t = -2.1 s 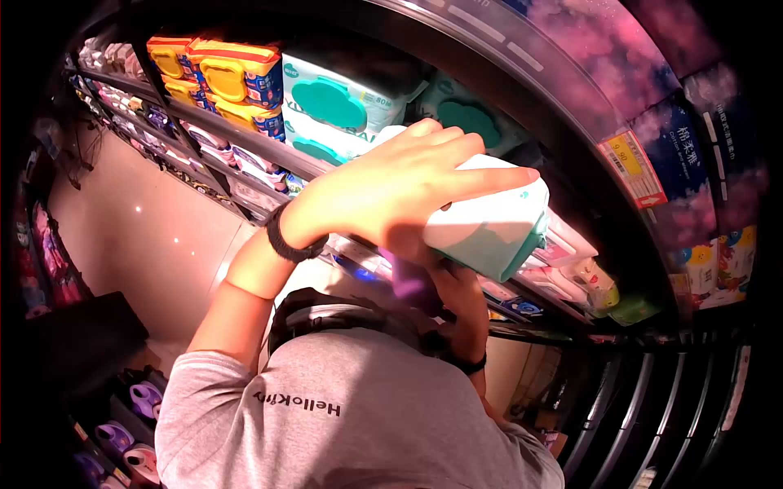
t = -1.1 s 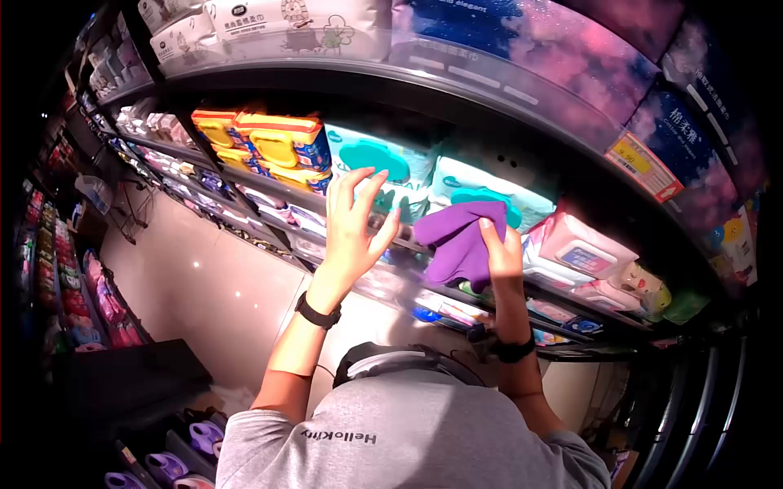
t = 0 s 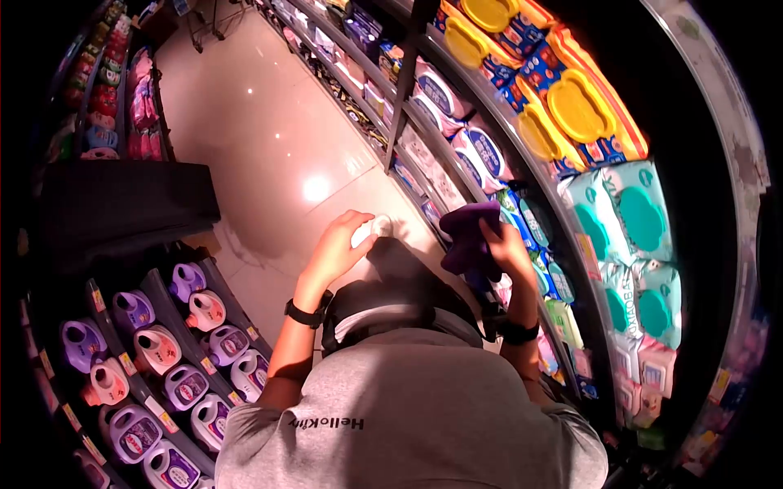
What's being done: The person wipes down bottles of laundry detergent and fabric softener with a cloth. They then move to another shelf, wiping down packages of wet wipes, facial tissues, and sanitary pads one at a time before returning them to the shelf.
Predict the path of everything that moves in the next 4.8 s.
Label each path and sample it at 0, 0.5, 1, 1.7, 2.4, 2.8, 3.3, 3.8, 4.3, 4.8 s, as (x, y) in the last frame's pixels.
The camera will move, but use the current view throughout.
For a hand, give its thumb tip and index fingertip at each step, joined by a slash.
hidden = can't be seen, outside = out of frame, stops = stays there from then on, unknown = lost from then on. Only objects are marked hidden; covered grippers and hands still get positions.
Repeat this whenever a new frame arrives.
purple cloth: (470, 238) (462, 97) (436, 77) (358, 42) outside outside outside outside (345, 6) outside
small pink floral pack: hidden outside outside outside outside outside outside outside (308, 11) outside
left hand: (375, 232)/(372, 214) (426, 95)/(437, 75) (394, 18)/(407, 3) outside (306, 1)/outside outside (271, 5)/outside outside (271, 18)/outside (274, 8)/outside
right hand: (480, 218)/(479, 227) (473, 100)/(474, 100) (454, 63)/(450, 76) (366, 37)/(363, 53) outside (276, 4)/outside outside (270, 2)/outside (358, 1)/(349, 4) outside

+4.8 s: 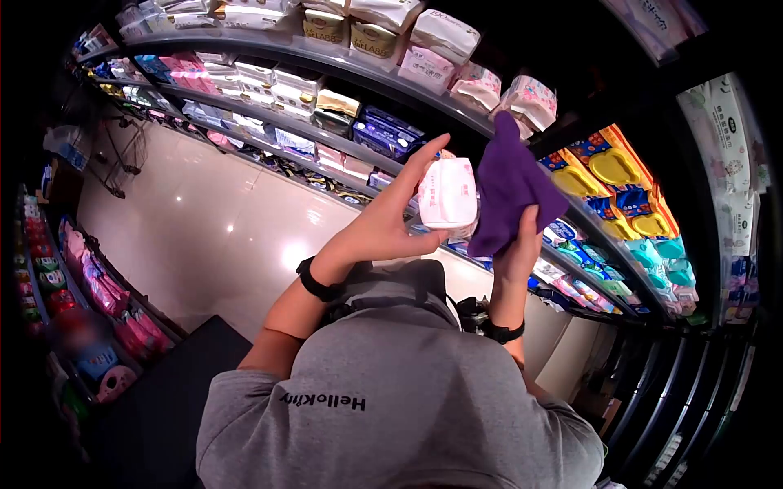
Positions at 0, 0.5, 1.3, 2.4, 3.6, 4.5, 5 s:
purple cloth: (511, 189) (457, 208) (455, 244) (496, 194) (503, 195) (461, 200) (483, 249)
small pink floral pack: (448, 193) (411, 171) (441, 170) (484, 118) (496, 75) stops
left hand: (446, 235)/(446, 137) (432, 175)/(392, 104) (454, 198)/(430, 127) (488, 152)/(490, 81) (471, 80)/(505, 47) (442, 179)/(456, 155) (446, 179)/(463, 156)
right hand: (527, 200)/(508, 171) (454, 243)/(447, 190) (491, 194)/(463, 189) (537, 181)/(503, 174) (529, 171)/(503, 171) (471, 192)/(463, 201) (504, 244)/(483, 252)

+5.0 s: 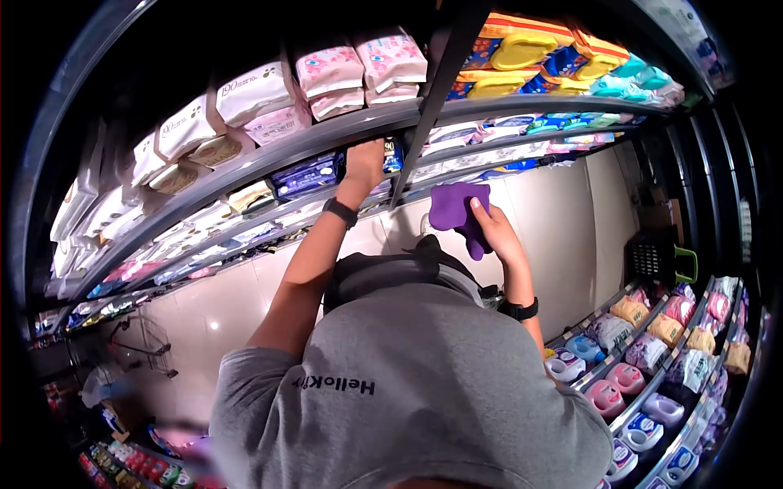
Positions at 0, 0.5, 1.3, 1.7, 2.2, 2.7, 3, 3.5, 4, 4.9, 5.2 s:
purple cloth: (460, 211) (423, 202) (382, 219) (347, 264) (419, 232) (415, 239) (387, 284) (355, 269) (391, 249) (471, 240) (482, 254)
blue and black sanitary pad pack: (384, 154) (336, 252) (218, 360) (245, 355) (247, 358) (233, 358) (187, 378) (199, 392) (245, 429) (474, 451) (516, 481)
left hand: (384, 169)/(380, 137) (386, 234)/(375, 184) (327, 295)/(300, 242) (348, 295)/(321, 238) (319, 297)/(291, 211) (320, 305)/(278, 207) (292, 278)/(280, 207) (269, 284)/(282, 244) (309, 295)/(297, 250) (443, 309)/(412, 244) (434, 301)/(359, 271)
right hand: (473, 196)/(462, 211) (412, 248)/(408, 216) (388, 234)/(382, 225) (350, 302)/(333, 267) (412, 278)/(408, 233) (404, 284)/(409, 233) (378, 326)/(378, 259) (358, 313)/(351, 260) (386, 277)/(373, 236) (439, 276)/(439, 215) (472, 277)/(459, 225)

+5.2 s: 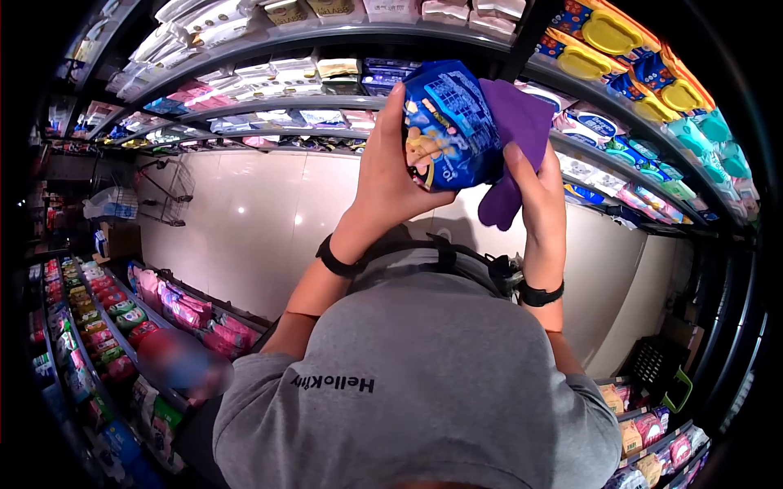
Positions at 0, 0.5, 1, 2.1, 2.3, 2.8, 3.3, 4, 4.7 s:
purple cloth: (516, 137) (548, 152) (588, 194) (583, 162) (599, 177) (566, 180) (553, 211) (540, 219) (557, 205)
blue and black sanitary pad pack: (450, 127) (470, 163) (532, 151) (518, 173) (500, 167) (515, 195) (496, 210) (493, 216) (481, 188)
left hand: (452, 182)/(400, 83) (468, 227)/(409, 99) (514, 204)/(494, 83) (503, 203)/(478, 117) (503, 198)/(474, 115) (504, 224)/(509, 158) (495, 228)/(507, 167) (492, 243)/(501, 183) (475, 221)/(465, 147)
right hand: (498, 145)/(504, 108) (536, 170)/(517, 145) (522, 211)/(551, 156) (582, 159)/(563, 136) (621, 199)/(612, 162) (569, 186)/(547, 156) (539, 231)/(546, 192) (534, 229)/(531, 203) (580, 203)/(546, 166)

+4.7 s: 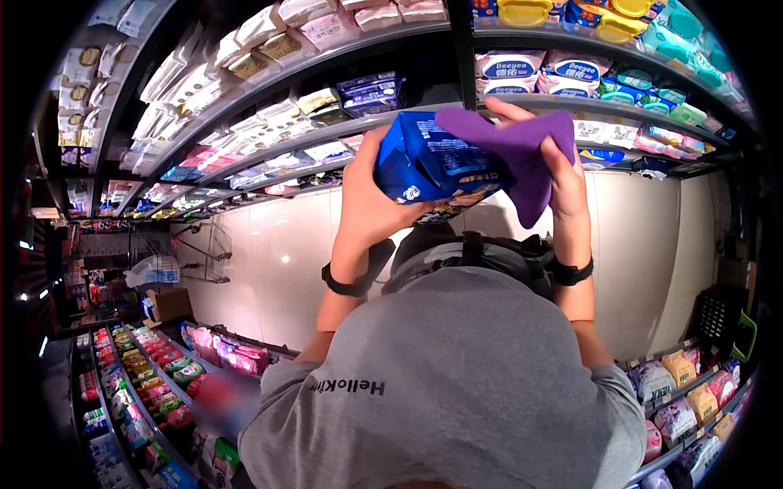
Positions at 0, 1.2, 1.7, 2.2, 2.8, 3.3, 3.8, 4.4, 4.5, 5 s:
purple cloth: (524, 149) (520, 113) (520, 110) (483, 133) (479, 127) (497, 137) (481, 148) (523, 133) (519, 129) (503, 137)
blue and black sanitary pad pack: (440, 161) (431, 103) (468, 158) (448, 178) (402, 154) (421, 155) (398, 139) (424, 83) (429, 85) (436, 87)
left hand: (447, 197)/(409, 126) (396, 111)/(384, 80) (396, 127)/(438, 111) (436, 171)/(435, 116) (337, 138)/(378, 112) (386, 170)/(412, 149) (374, 141)/(391, 134) (406, 83)/(424, 82) (414, 76)/(431, 81) (426, 85)/(438, 94)
right hand: (543, 135)/(498, 114) (499, 136)/(501, 86) (512, 119)/(503, 108) (485, 155)/(473, 131) (479, 168)/(454, 128) (487, 153)/(472, 127) (475, 127)/(467, 136) (536, 111)/(523, 121) (531, 107)/(520, 119) (514, 118)/(506, 135)

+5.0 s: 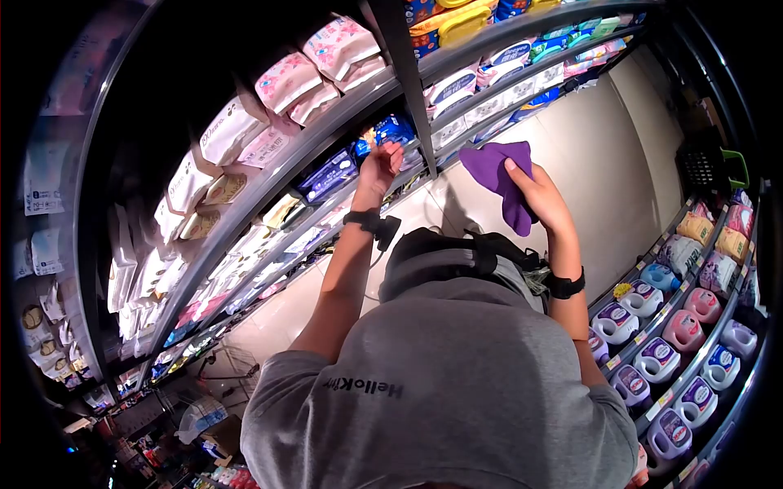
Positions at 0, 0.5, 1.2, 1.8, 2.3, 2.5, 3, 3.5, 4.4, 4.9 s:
purple cloth: (502, 177) (472, 185) (468, 190) (454, 195) (467, 255) (449, 228) (449, 176) (395, 208) (403, 246) (463, 253)
purple sanitary pad pack: (328, 175) (328, 175) (359, 173) (401, 196) (425, 223) (399, 234) (408, 224) (390, 246) (378, 206) (415, 206)
left hand: (373, 137)/(390, 140) (341, 136)/(323, 123) (369, 201)/(336, 157) (421, 226)/(371, 167) (379, 223)/(386, 173) (353, 183)/(397, 181) (361, 180)/(408, 180) (358, 193)/(392, 182) (346, 192)/(394, 183) (371, 212)/(383, 178)
right hand: (507, 157)/(500, 171) (478, 167)/(466, 176) (484, 168)/(462, 171) (441, 203)/(434, 186) (451, 203)/(443, 182) (418, 220)/(423, 193) (435, 180)/(448, 176) (405, 250)/(375, 232) (423, 281)/(401, 255) (468, 205)/(454, 183)

